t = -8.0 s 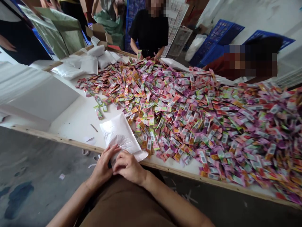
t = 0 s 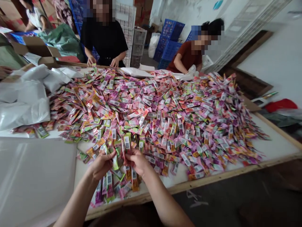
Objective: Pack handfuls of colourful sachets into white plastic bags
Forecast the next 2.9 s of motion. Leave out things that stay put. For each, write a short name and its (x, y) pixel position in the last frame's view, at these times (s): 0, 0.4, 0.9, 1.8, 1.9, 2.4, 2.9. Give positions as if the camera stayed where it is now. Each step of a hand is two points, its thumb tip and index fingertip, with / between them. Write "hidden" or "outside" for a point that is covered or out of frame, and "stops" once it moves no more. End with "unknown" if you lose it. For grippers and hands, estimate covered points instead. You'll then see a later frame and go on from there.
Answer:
bunch of colourful sachets: (113, 158) (111, 169) (80, 193) (75, 198) (75, 199) (75, 199) (73, 200)
left hand: (117, 152)/(118, 149) (118, 160)/(117, 160) (88, 178)/(86, 187) (82, 186)/(83, 182) (82, 185)/(83, 181) (81, 185)/(82, 181) (80, 186)/(82, 182)
right hand: (123, 154)/(123, 155) (115, 172)/(113, 166) (118, 139)/(113, 138) (113, 143)/(112, 139) (111, 152)/(115, 144) (110, 147)/(109, 143) (92, 156)/(93, 150)

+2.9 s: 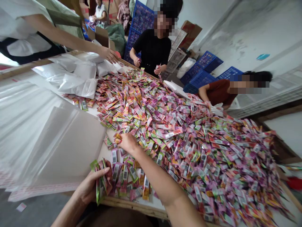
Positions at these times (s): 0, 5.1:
right hand: (118, 145)/(120, 141) (204, 192)/(208, 192)

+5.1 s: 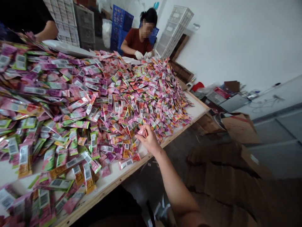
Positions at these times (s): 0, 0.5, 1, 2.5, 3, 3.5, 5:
bunch of colourful sachets: hidden hidden (46, 208) hidden outside outside hidden
right hand: (137, 135)/(139, 133) (116, 128)/(117, 128) (63, 191)/(59, 179) (108, 158)/(106, 157) (107, 155)/(108, 152) (24, 212)/outside (88, 121)/(88, 120)

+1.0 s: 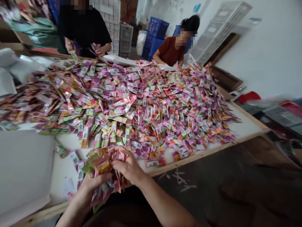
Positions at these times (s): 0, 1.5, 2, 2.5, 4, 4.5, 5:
bunch of colourful sachets: (102, 172) hidden (47, 190) (29, 202) hidden (38, 188) (78, 176)
right hand: (111, 165)/(109, 155) (136, 153)/(134, 151) (136, 150)/(136, 148) (85, 171)/(77, 178) (126, 117)/(126, 117) (105, 119)/(106, 117) (78, 162)/(86, 144)

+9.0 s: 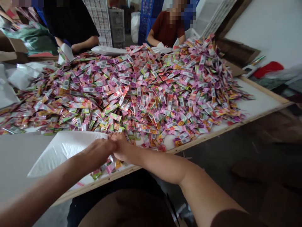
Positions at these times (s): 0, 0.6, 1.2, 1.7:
bunch of colourful sachets: (109, 137) (95, 145) (90, 159) (85, 176)
white plastic mailer bag: (66, 153) (67, 123) (69, 133) (69, 144)
left hand: (106, 153)/(113, 156) (90, 139)/(89, 132) (86, 150)/(91, 144) (83, 154)/(89, 151)

